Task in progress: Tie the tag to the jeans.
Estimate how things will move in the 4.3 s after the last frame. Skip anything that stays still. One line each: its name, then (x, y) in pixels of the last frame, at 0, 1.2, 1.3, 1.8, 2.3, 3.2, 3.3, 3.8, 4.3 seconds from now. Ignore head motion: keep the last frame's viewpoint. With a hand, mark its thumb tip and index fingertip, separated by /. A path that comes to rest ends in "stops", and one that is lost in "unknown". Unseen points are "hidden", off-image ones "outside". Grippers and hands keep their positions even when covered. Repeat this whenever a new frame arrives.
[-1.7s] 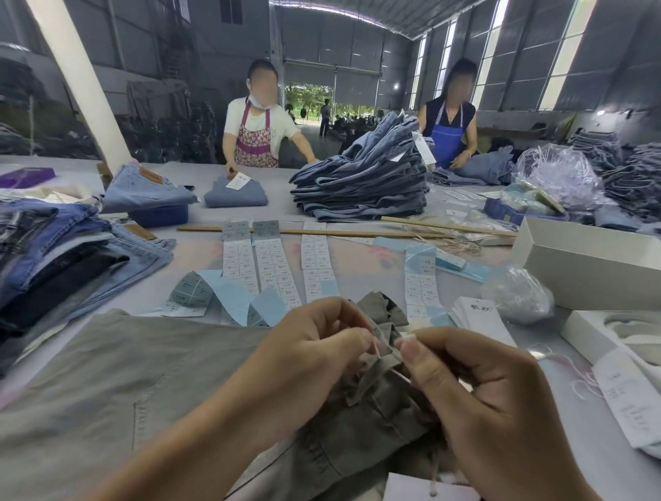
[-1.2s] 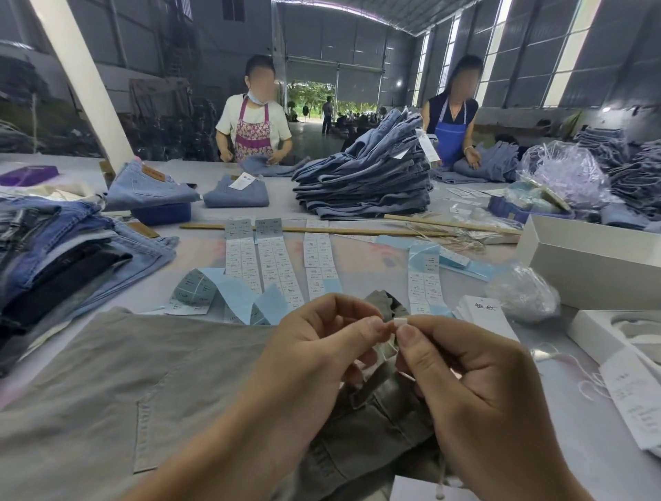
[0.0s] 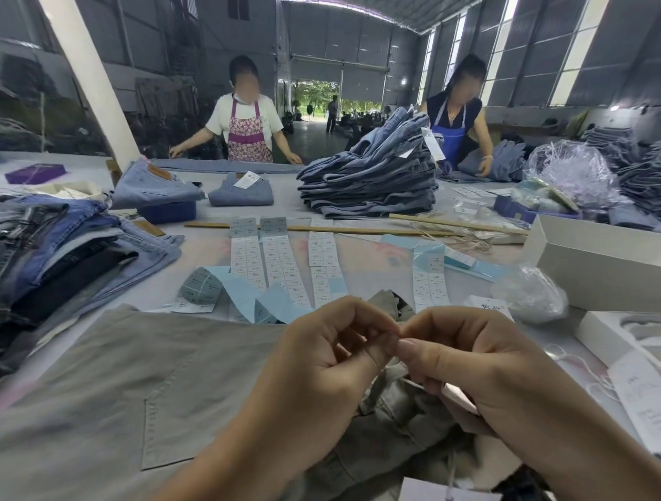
white hang tag with string: (461, 403) (441, 420) (441, 422) (438, 422) (426, 425) (428, 430) (428, 430) stops
left hand: (401, 344)/(409, 336) (368, 342)/(380, 337) (364, 342)/(385, 332) (372, 333)/(382, 321) (371, 327)/(376, 322) (384, 354)/(350, 328) (381, 356)/(351, 326) (379, 358)/(343, 324) (373, 361)/(351, 339)
right hand: (379, 359)/(389, 367) (378, 343)/(374, 329) (370, 337)/(375, 330) (393, 334)/(386, 323) (374, 349)/(373, 340) (373, 354)/(366, 337) (374, 358)/(366, 340) (368, 368)/(363, 353) (376, 369)/(364, 354)

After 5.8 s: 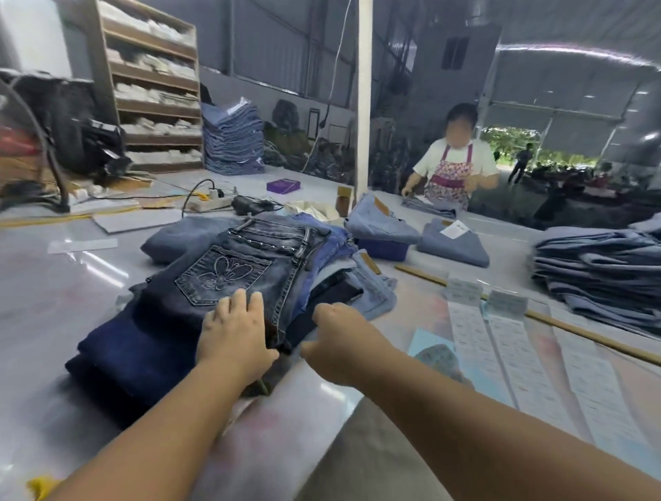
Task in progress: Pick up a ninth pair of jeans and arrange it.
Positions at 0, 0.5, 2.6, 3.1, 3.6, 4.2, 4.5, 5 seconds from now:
left hand: (281, 344)/(255, 289) (269, 305)/(262, 299) unknown
right hand: (304, 340)/(319, 335) (289, 280)/(287, 301) outside unknown

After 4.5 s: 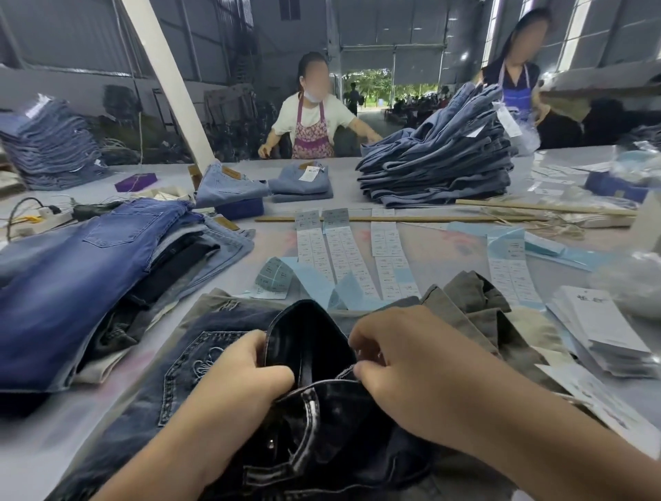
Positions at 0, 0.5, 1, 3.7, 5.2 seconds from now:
dark jeans with embroidered pocket: (279, 413) (267, 407) (268, 405) (282, 417) (277, 399)
left hand: (293, 394)/(303, 366) (312, 383)/(308, 334) (267, 365)/(266, 312) (326, 393)/(292, 283) (260, 263)/(256, 299)
right hand: (352, 350)/(356, 353) (379, 457)/(368, 484) (319, 364)/(361, 371) (357, 464)/(353, 278) (325, 324)/(349, 354)

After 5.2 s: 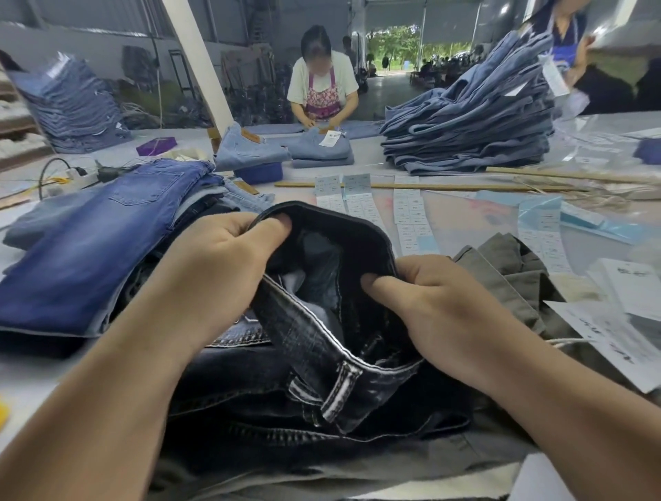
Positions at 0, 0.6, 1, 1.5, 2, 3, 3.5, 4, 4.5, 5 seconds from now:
dark jeans with embroidered pocket: (305, 346) (302, 372) (310, 367) (308, 364) (315, 353) (300, 364) (312, 364) (307, 368) (316, 364) (315, 369)
left hand: (290, 207)/(283, 249) (404, 300)/(368, 300) (430, 380)/(392, 342) (429, 367)/(387, 316) (309, 273)/(296, 262) (326, 343)/(325, 295) (320, 323)/(309, 286) (408, 257)/(380, 255) (378, 245)/(360, 275) (364, 258)/(335, 282)
right hand: (354, 275)/(377, 309) (428, 317)/(388, 235) (398, 325)/(403, 293) (415, 309)/(430, 281) (403, 313)/(435, 287) (351, 388)/(373, 220) (349, 309)/(361, 305) (398, 296)/(386, 306) (415, 304)/(413, 330) (434, 313)/(417, 329)

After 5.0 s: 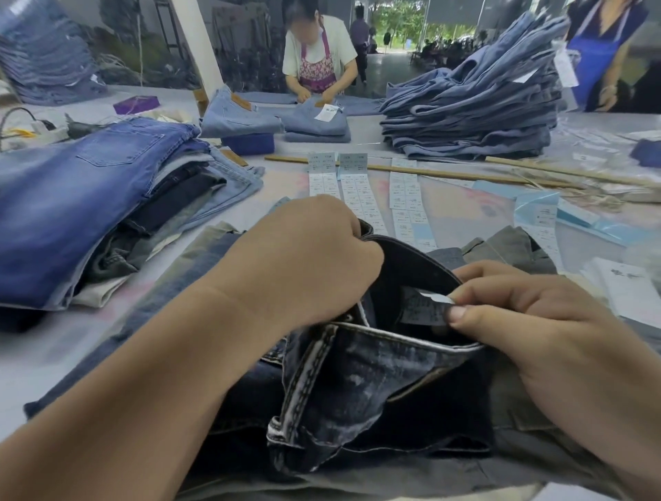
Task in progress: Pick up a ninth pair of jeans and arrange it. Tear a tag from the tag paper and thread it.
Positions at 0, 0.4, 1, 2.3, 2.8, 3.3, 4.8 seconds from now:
dark jeans with embroidered pocket: (305, 367) (308, 368) (312, 373) (304, 378) (301, 365) (322, 345) (322, 345)
curled blue-backed label strip: (344, 227) (344, 227) (344, 227) (344, 227) (344, 227) (344, 227) (343, 207)
left hand: (367, 244)/(333, 269) (406, 293)/(387, 302) (410, 287)/(386, 297) (414, 276)/(389, 294) (439, 251)/(397, 268) (374, 180)/(360, 200) (371, 235)/(370, 245)
right hand: (448, 313)/(424, 329) (406, 308)/(444, 337) (441, 357)/(420, 356) (424, 332)/(399, 331) (428, 318)/(421, 309) (476, 235)/(462, 224) (428, 253)/(423, 252)

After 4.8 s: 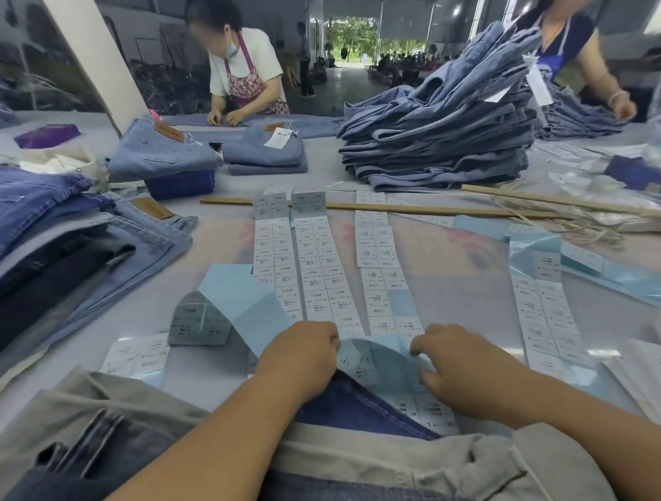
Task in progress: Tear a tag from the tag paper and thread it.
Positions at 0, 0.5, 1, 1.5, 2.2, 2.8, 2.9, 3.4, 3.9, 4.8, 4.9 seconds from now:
curled blue-backed label strip: (279, 322) (291, 315) (291, 346) (297, 349) (286, 361) (309, 297) (323, 273) stops
flat white label strip: (276, 263) (276, 263) (276, 263) (276, 263) (276, 263) (276, 263) (276, 263) (263, 308) stops
left hand: (332, 332)/(331, 349) (279, 316)/(292, 327) (287, 348)/(297, 339) (290, 342)/(299, 338) (227, 393)/(235, 383) (265, 348)/(278, 336) (262, 360)/(273, 344) (274, 379)/(277, 362) (290, 380)/(293, 352) (292, 335)/(299, 330) (294, 333)/(301, 327)
right hand: (416, 360)/(407, 352) (416, 331)/(415, 319) (421, 333)/(418, 344) (421, 397)/(409, 382) (363, 399)/(336, 400) (339, 355)/(309, 334) (341, 363)/(312, 347) (330, 382)/(315, 396) (315, 385)/(312, 363) (313, 353)/(317, 361) (311, 346)/(316, 356)

